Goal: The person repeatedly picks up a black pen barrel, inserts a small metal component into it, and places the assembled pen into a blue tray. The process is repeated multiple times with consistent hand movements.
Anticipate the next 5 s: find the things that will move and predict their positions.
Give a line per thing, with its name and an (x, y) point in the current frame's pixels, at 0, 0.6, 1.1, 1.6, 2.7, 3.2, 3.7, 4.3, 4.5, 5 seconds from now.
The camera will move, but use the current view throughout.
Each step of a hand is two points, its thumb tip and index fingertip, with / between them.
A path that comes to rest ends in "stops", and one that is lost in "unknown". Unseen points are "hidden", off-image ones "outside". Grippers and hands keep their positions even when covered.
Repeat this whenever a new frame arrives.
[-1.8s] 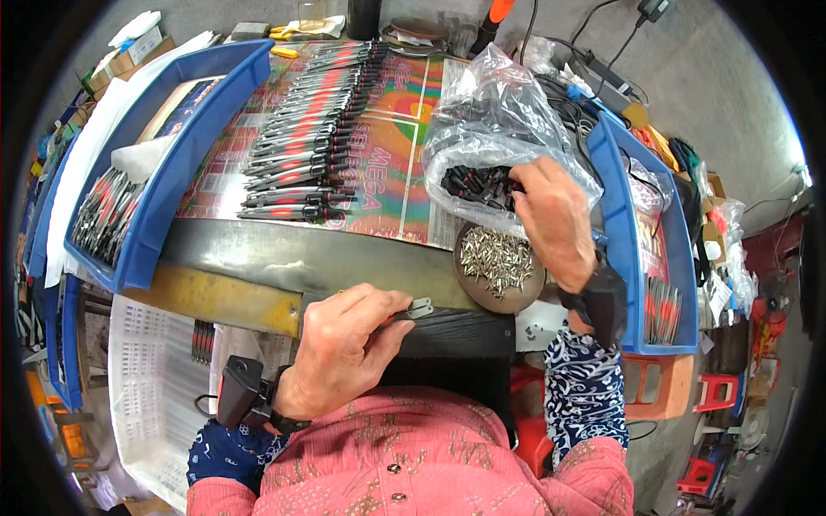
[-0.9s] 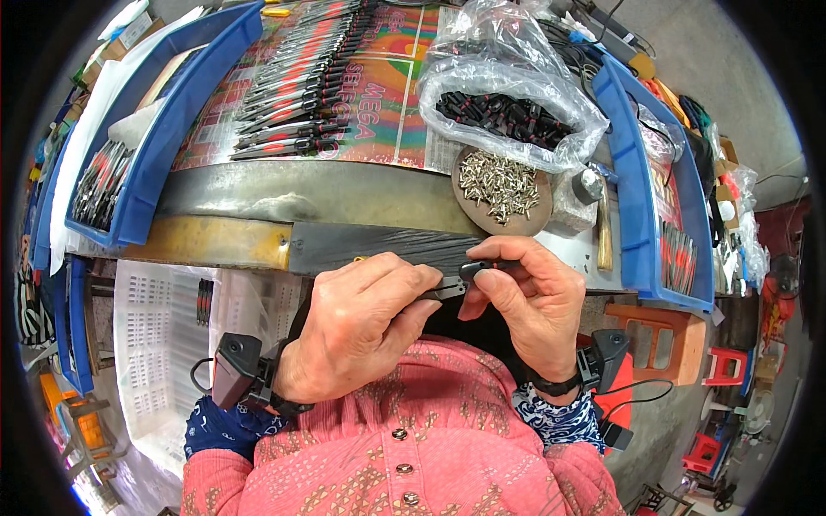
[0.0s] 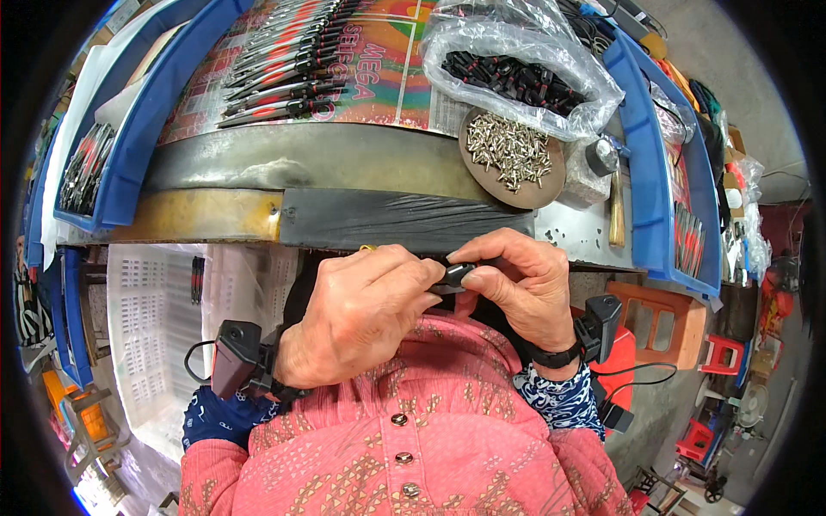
pair of metal compass legs with red grips: (438, 288) (426, 303) (421, 302) (417, 309) (414, 307) (418, 284) (399, 263) (405, 273) (404, 279) hidden
black plastic compass head: (458, 273) (450, 290) (446, 293) (439, 303) (438, 304) (457, 277) (435, 255) (441, 263) (440, 266) (439, 278)
small silver screw: hidden hidden hidden hidden hidden hidden hidden (503, 204) (492, 226) (449, 268)
left hand: (428, 297)/(439, 270) (421, 312)/(428, 288) (421, 313)/(425, 287) (422, 318)/(421, 296) (421, 319)/(423, 291) (432, 291)/(432, 265) (408, 267)/(415, 243) (416, 282)/(415, 257) (415, 287)/(414, 262) (421, 298)/(424, 271)
right hand: (460, 275)/(453, 259) (442, 311)/(443, 271) (442, 303)/(441, 274) (434, 313)/(441, 288) (444, 310)/(438, 291) (497, 263)/(504, 234) (511, 217)/(519, 189) (513, 209)/(522, 202) (499, 231)/(508, 223) (453, 275)/(461, 263)

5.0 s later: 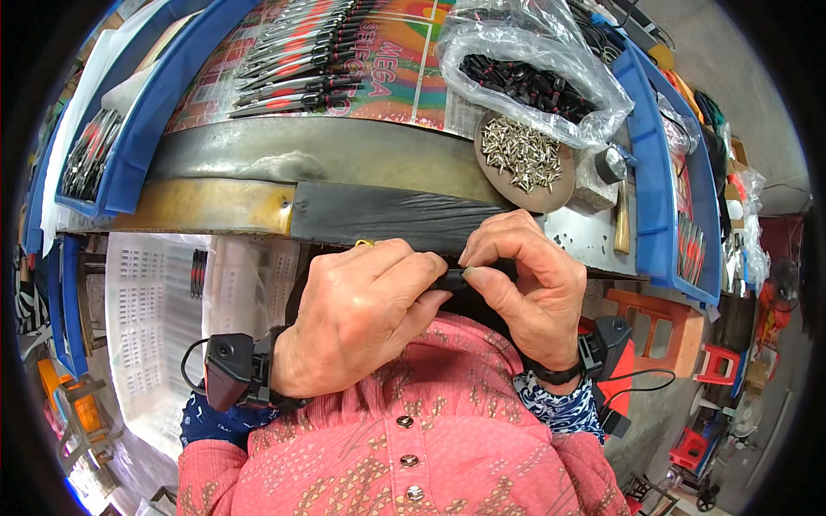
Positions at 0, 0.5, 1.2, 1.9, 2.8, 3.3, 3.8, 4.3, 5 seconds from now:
black plastic compass head: (452, 277) (450, 277) (454, 265) (457, 261) (453, 240) (448, 243) (447, 251) (451, 263) (449, 267)
small silver screw: hidden hidden hidden hidden hidden (524, 206) (526, 211) (467, 263) (460, 263)
left hand: (432, 297)/(438, 270) (430, 295)/(434, 268) (423, 283)/(432, 258) (429, 277)/(443, 254) (426, 259)/(433, 231) (421, 260)/(425, 236) (422, 270)/(423, 246) (432, 281)/(427, 259) (422, 284)/(430, 259)
right hand: (465, 275)/(475, 263) (471, 270)/(474, 260) (464, 267)/(470, 241) (465, 256)/(463, 251) (520, 215)/(540, 188) (530, 212)/(537, 206) (534, 214)/(540, 207) (474, 262)/(481, 256) (460, 271)/(474, 262)

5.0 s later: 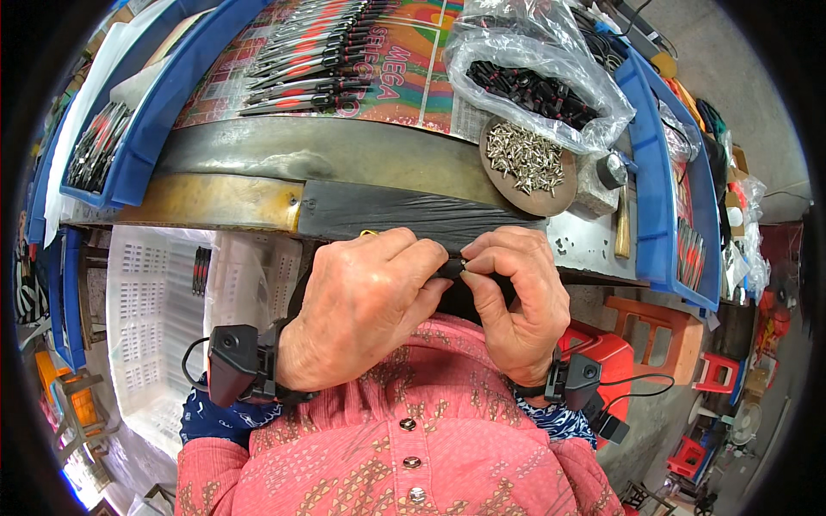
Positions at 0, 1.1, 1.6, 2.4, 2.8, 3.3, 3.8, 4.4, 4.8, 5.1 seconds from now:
right hand: (463, 271)/(477, 262) (461, 257)/(451, 256) (471, 265)/(460, 249) (457, 259)/(454, 255) (462, 258)/(458, 254) (460, 259)/(453, 255) (466, 259)/(456, 249) (461, 254)/(456, 258) (469, 260)/(459, 259) (464, 261)/(456, 264)

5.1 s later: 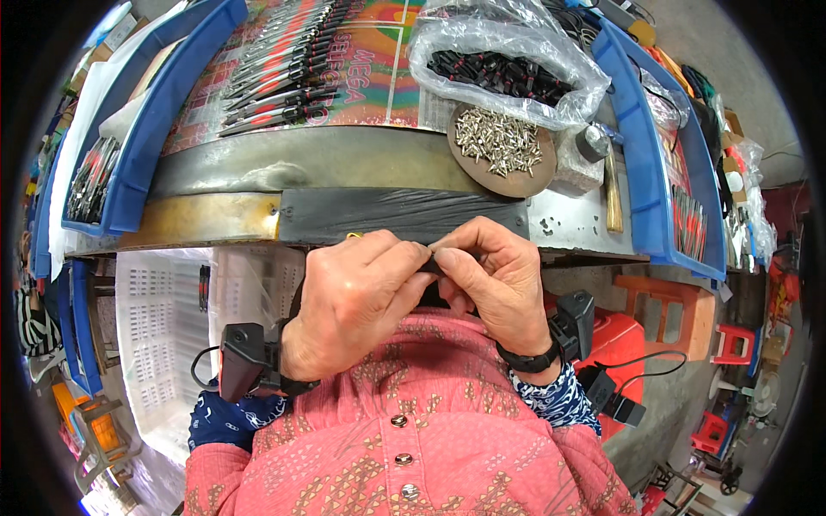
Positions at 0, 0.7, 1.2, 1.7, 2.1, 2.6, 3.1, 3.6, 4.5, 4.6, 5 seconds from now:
pair of metal compass legs with red grips: hidden (205, 86) (213, 19) outside hidden hidden hidden hidden hidden hidden hidden
black plastic compass head: (431, 262) (241, 62) (240, 5) outside outside outside hidden hidden hidden hidden hidden
metal compass leg with red grip: hidden hidden hidden hidden hidden hidden hidden hidden hidden (119, 146) (89, 151)
left hand: (418, 276)/(419, 262) (232, 80)/(223, 64) (222, 17)/(228, 1) outside outside outside (248, 37)/(252, 27) (113, 150)/(114, 143) (113, 160)/(109, 163) (109, 158)/(106, 158) (90, 151)/(90, 138)
right hand: (441, 251)/(436, 255) (526, 223)/(525, 214) (527, 212)/(530, 206) (518, 219)/(519, 214) (514, 220)/(517, 208) (516, 215)/(519, 205) (527, 212)/(526, 210) (546, 208)/(541, 207) (586, 209)/(592, 205) (623, 198)/(627, 198) (697, 196)/(695, 193)

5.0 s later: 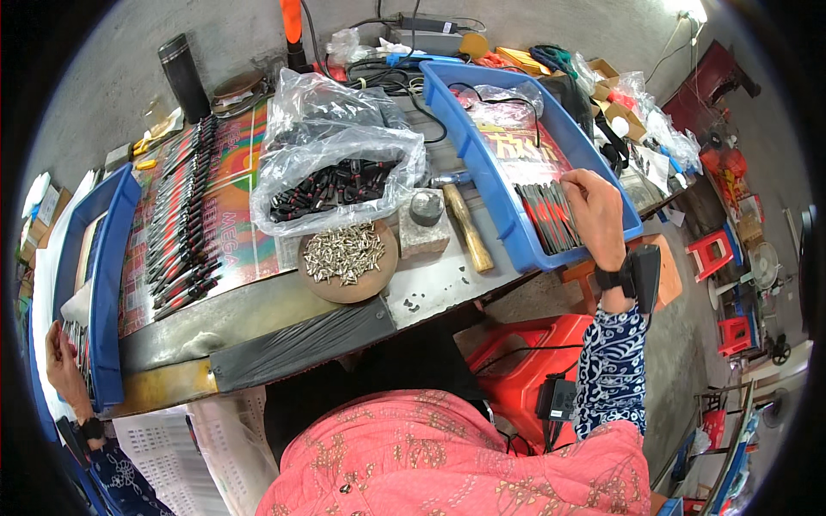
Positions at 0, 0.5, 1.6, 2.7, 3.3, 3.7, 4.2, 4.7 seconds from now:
metal compass leg with red grip: (61, 333) (82, 308) (257, 371) (303, 366) (307, 360) (306, 352) (289, 311) (286, 304)
metal compass leg with red grip: hidden (555, 205) (378, 322) (317, 363) (321, 359) (316, 352) (307, 329) (292, 298)
left hand: (61, 333)/(57, 321) (82, 321)/(83, 306) (256, 361)/(255, 352) (299, 366)/(307, 359) (306, 364)/(310, 358) (302, 355)/(308, 351) (287, 316)/(294, 313) (273, 283)/(281, 280)
right hand: (568, 179)/(566, 177) (551, 197)/(550, 181) (368, 336)/(361, 312) (309, 387)/(290, 333) (316, 386)/(295, 335) (311, 380)/(292, 329) (293, 345)/(280, 300) (281, 316)/(267, 271)

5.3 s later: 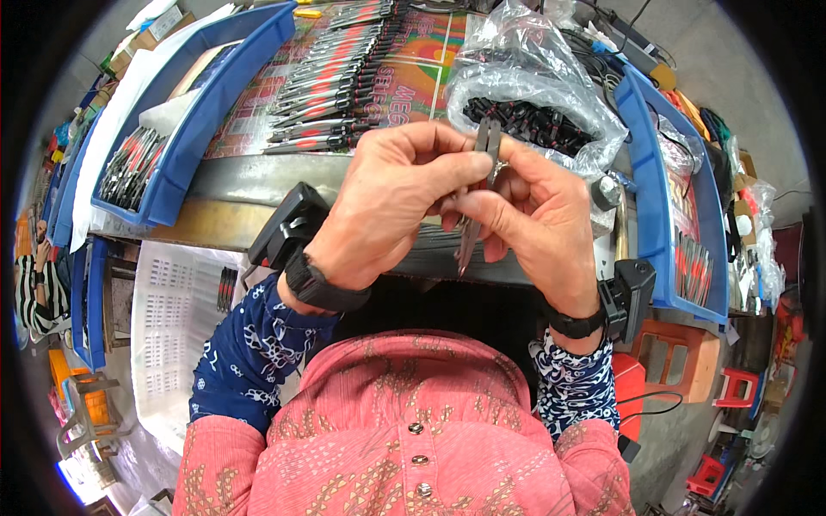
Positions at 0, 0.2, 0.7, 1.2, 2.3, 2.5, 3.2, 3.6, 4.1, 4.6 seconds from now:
metal compass leg with red grip: (475, 187) (452, 269) (459, 235) (438, 223) (434, 236) (438, 252) (461, 279) (456, 285) hidden hidden
metal compass leg with red grip: (485, 187) (462, 269) (465, 239) (443, 229) (438, 243) (442, 260) (459, 288) (455, 293) (450, 306) (442, 317)
black plastic compass head: hidden hidden hidden hidden (550, 185) (523, 232) (489, 273) (476, 280) (467, 298) (461, 313)
left hand: (480, 153)/(482, 157) (480, 238)/(476, 239) (478, 249)/(476, 226) (445, 239)/(445, 213) (434, 252)/(436, 226) (439, 269)/(441, 242) (443, 299)/(452, 274) (443, 300)/(452, 276) (442, 311)/(453, 289) (439, 325)/(446, 301)
right hand: (461, 190)/(465, 171) (500, 209)/(487, 185) (493, 219)/(492, 205) (566, 149)/(568, 141) (550, 184)/(548, 164) (525, 231)/(521, 214) (498, 268)/(489, 254) (484, 273)/(477, 265) (465, 304)/(463, 286) (458, 323)/(463, 298)

